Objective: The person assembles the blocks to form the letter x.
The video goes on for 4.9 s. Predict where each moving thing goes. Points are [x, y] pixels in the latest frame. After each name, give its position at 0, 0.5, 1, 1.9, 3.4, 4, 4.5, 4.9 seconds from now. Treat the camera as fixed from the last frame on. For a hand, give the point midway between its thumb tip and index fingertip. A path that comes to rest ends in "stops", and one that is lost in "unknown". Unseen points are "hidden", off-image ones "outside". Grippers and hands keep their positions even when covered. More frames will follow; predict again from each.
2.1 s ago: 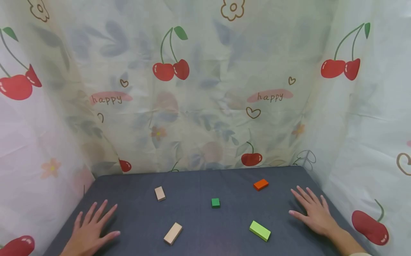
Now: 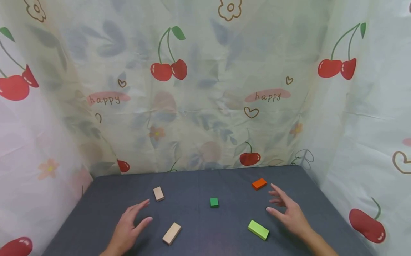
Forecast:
left hand: [153, 205] [165, 202] [177, 197] [194, 192] [213, 197] stops
right hand: [266, 194] [260, 197] [255, 200] [249, 208] [248, 221] stops

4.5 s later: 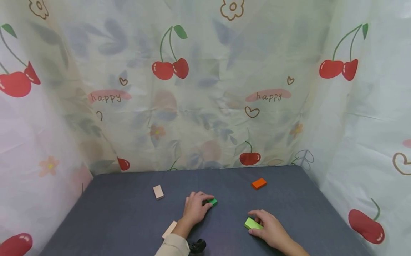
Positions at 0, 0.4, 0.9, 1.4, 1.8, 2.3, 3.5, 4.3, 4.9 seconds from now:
lime green rectangular block: [254, 226] [254, 226] [252, 225] [248, 222] [245, 215] [243, 207] [235, 209] [231, 210] [228, 209]
right hand: [246, 220] [247, 221] [246, 221] [242, 218] [239, 210] [238, 203] [230, 204] [228, 205] [224, 204]

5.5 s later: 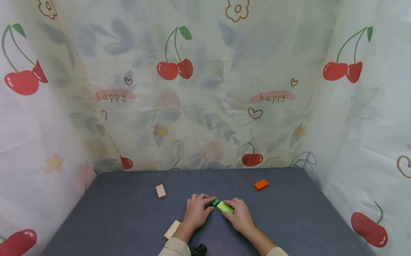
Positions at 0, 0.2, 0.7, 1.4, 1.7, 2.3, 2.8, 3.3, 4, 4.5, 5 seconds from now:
left hand: [215, 199] [215, 199] [215, 199] [215, 199] [215, 199] [216, 202] [219, 207] stops
right hand: [222, 204] [221, 204] [219, 204] [218, 204] [219, 205] [222, 201] [229, 200] [233, 201] [234, 203] [234, 201] [241, 193]

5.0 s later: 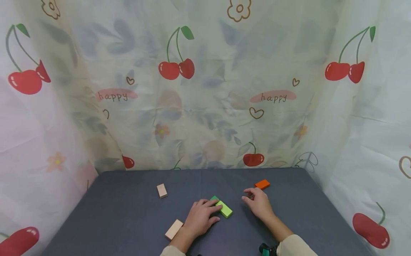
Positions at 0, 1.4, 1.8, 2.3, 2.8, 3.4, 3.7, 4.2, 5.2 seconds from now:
orange rectangular block: [263, 184] [261, 185] [260, 186] [260, 185] [260, 186] [258, 188] [256, 191] [254, 192] [239, 192]
right hand: [242, 193] [253, 187] [253, 186] [253, 185] [253, 186] [251, 187] [250, 189] [248, 190] [234, 192]

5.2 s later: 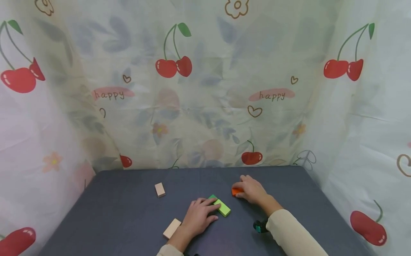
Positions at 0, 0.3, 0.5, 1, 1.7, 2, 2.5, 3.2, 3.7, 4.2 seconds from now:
orange rectangular block: [238, 191] [233, 193] [230, 193] [226, 194] [223, 194] [222, 194] stops
right hand: [233, 191] [229, 191] [226, 192] [222, 193] [220, 193] [220, 191] [218, 189] [219, 188] [223, 189] [222, 198]

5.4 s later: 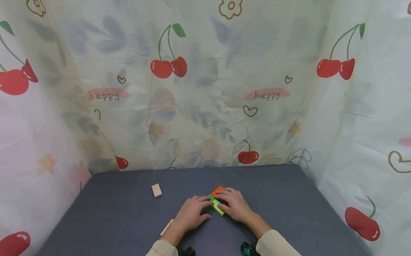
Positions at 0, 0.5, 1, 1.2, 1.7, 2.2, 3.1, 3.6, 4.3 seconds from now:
long natural wood block: [168, 228] [168, 228] [168, 228] [168, 228] [168, 228] [171, 228] [178, 217] [187, 212] [189, 211]
left hand: [213, 206] [205, 204] [193, 205] [188, 207] [183, 217] [181, 222] [185, 214] [193, 207] [195, 206]

